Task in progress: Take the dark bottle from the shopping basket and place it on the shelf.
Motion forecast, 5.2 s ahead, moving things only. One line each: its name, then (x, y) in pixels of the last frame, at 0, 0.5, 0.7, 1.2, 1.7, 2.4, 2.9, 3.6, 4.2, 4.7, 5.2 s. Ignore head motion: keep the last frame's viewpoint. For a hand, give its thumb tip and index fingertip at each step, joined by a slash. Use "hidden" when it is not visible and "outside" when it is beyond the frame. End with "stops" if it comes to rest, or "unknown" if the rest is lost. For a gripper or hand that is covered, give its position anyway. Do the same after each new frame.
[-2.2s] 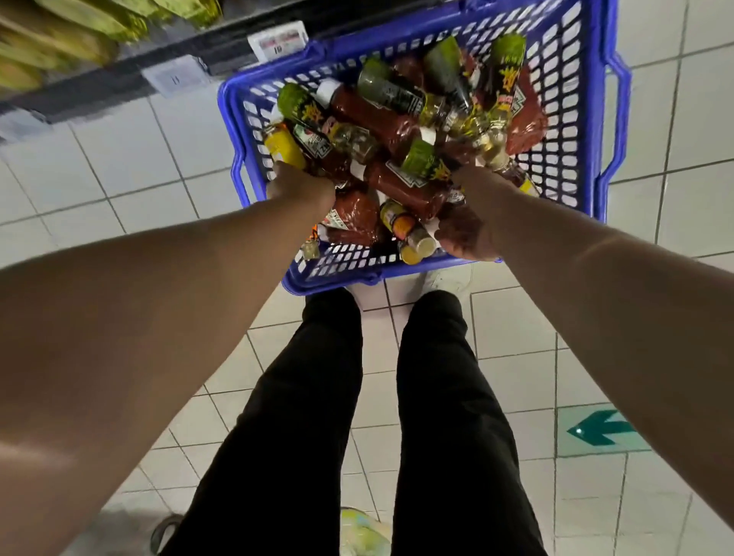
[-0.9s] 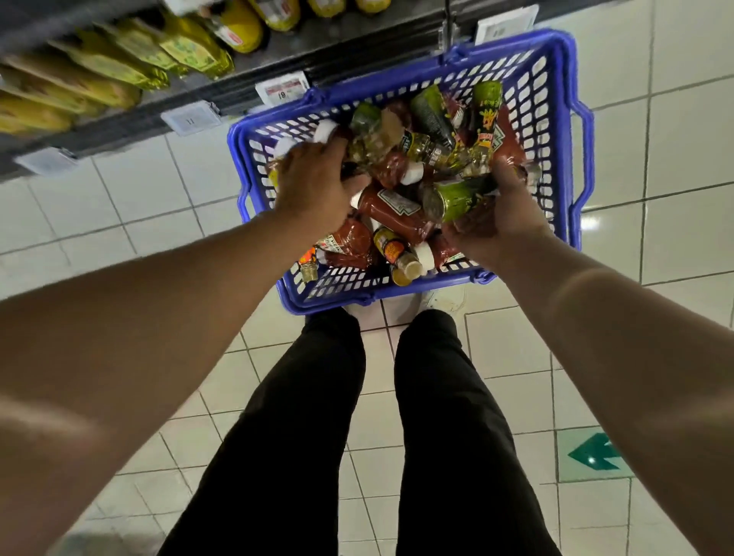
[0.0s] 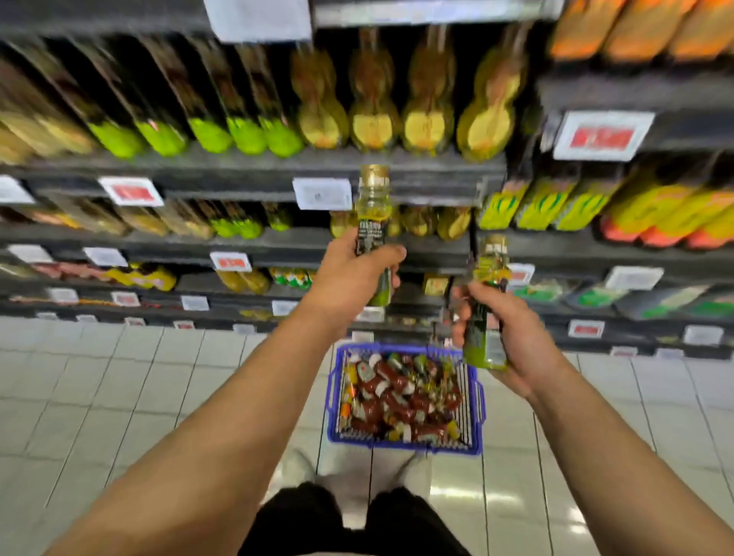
small green oil bottle with dark label and gold cap: (373, 233) outside outside outside outside outside outside outside outside outside outside
small green oil bottle with dark label and gold cap: (489, 304) (134, 98) outside outside outside outside outside outside outside outside outside
left hand: (400, 253)/(394, 253) outside outside outside outside outside outside outside outside outside outside
right hand: (465, 283)/(450, 294) outside/(21, 60) outside outside outside outside outside outside outside outside outside

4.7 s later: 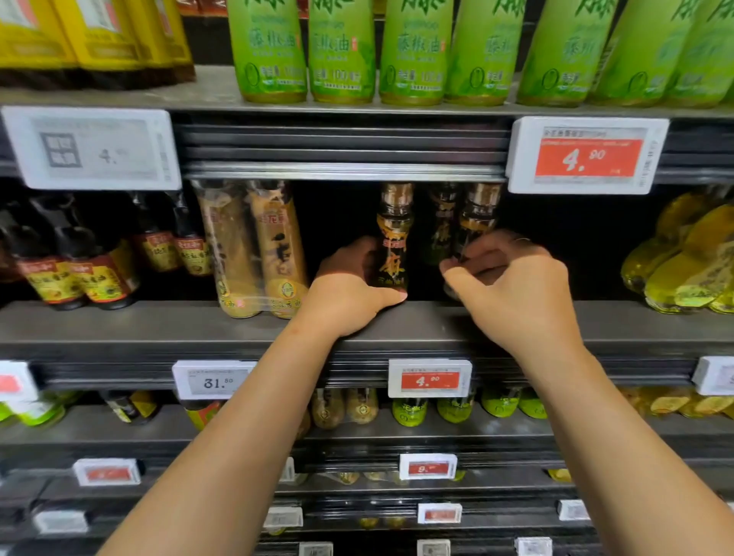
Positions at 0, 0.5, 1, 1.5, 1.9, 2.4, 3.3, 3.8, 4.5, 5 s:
small green oil bottle with dark label and gold cap: (475, 229) (467, 240) (454, 239) (452, 238) (444, 236) stops
left hand: (406, 292)/(387, 245) (406, 291)/(383, 240) (405, 292)/(384, 247) (406, 291)/(385, 244) (406, 292)/(389, 248) (409, 291)/(393, 248) (424, 353)/(427, 322) (551, 555)/outside outside outside
right hand: (442, 259)/(464, 260) (430, 266)/(463, 257) (419, 276)/(445, 250) (428, 285)/(447, 256) (421, 287)/(446, 254) (419, 283)/(446, 250) (563, 383)/(567, 358) outside outside outside

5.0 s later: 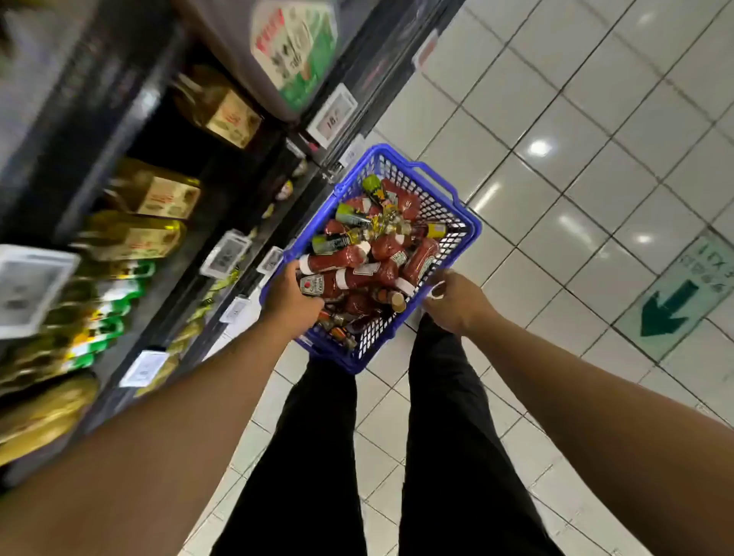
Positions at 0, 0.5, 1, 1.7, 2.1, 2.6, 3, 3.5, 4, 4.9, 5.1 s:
small green oil bottle with dark label and gold cap: (338, 241) (338, 241) (351, 236) (349, 220) (291, 202) hidden hidden hidden hidden hidden hidden
small green oil bottle with dark label and gold cap: (359, 218) (359, 218) (359, 217) (418, 207) (508, 128) hidden hidden hidden hidden hidden hidden
left hand: (321, 300)/(307, 268) (331, 251)/(331, 224) (335, 252)/(338, 230) (351, 246)/(342, 231) (318, 259)/(294, 190) unknown
right hand: (423, 301)/(428, 287) (391, 237)/(375, 198) (379, 230)/(357, 199) (418, 213)/(431, 196) (495, 127)/(525, 138) unknown

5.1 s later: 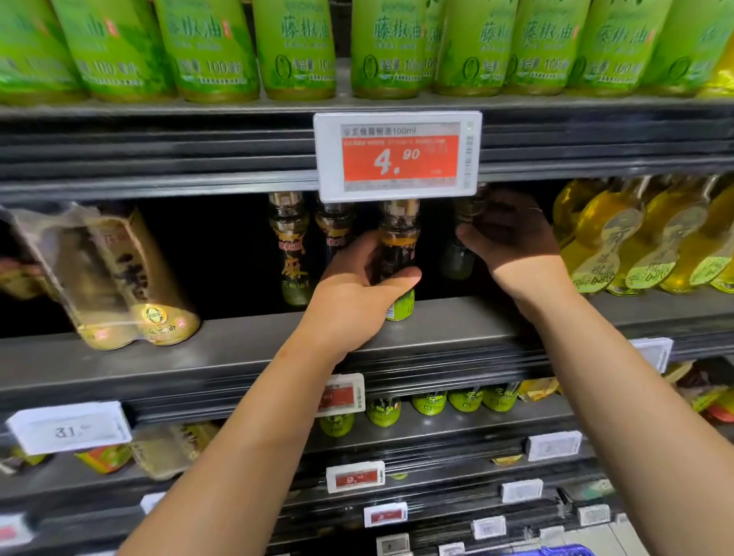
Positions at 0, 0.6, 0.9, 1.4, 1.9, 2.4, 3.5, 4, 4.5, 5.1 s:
small green oil bottle with dark label and gold cap: (398, 259) (397, 255) (385, 250) (381, 240) stops
small green oil bottle with dark label and gold cap: (463, 235) (468, 225) (468, 225) (468, 225) (468, 225) (475, 232) (481, 238) (484, 242) (457, 241) (416, 239)
left hand: (420, 269)/(403, 234) (393, 298)/(374, 277) (299, 263)/(268, 257) (332, 292)/(289, 236) (318, 284)/(271, 234) (484, 303)/(447, 248) (459, 285)/(439, 237) (475, 286)/(446, 258) (415, 292)/(410, 286) (316, 284)/(270, 248)
right hand: (460, 230)/(483, 200) (394, 254)/(404, 227) (377, 243)/(391, 216) (363, 278)/(391, 239) (368, 283)/(396, 253) (462, 250)/(471, 230) (458, 282)/(463, 253) (465, 280)/(467, 268) (440, 269)/(449, 238) (400, 265)/(419, 237)

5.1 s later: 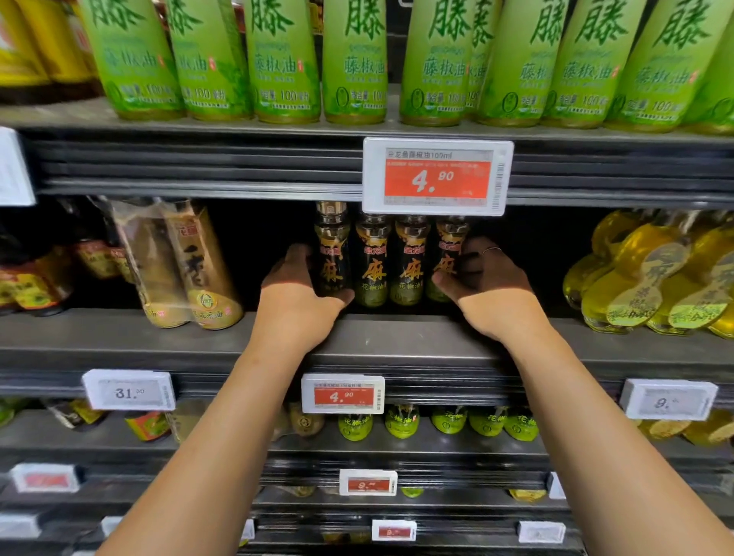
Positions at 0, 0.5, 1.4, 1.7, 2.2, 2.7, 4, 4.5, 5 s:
left hand: (349, 290)/(311, 252) (348, 287)/(317, 257) (441, 448)/(452, 424) outside outside outside outside outside outside
right hand: (431, 279)/(452, 254) (429, 280)/(449, 251) (616, 511)/(622, 489) outside outside outside outside outside outside

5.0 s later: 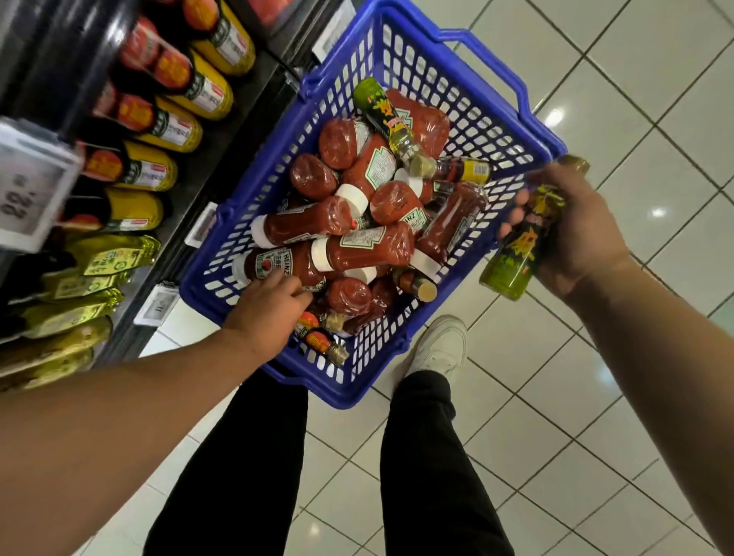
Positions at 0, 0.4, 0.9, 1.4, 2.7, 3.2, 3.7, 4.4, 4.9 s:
small green oil bottle with dark label and gold cap: (531, 232) (481, 224) (466, 270) (531, 275) hidden hidden hidden hidden hidden
small green oil bottle with dark label and gold cap: (391, 125) (391, 125) (403, 131) (418, 119) hidden hidden hidden hidden hidden
left hand: (291, 316)/(311, 288) (354, 203)/(343, 193) (374, 148)/(400, 109) (411, 149)/(402, 117) unknown
right hand: (533, 169)/(519, 177) (481, 164)/(471, 171) (479, 213)/(472, 223) (552, 197)/(528, 201) unknown

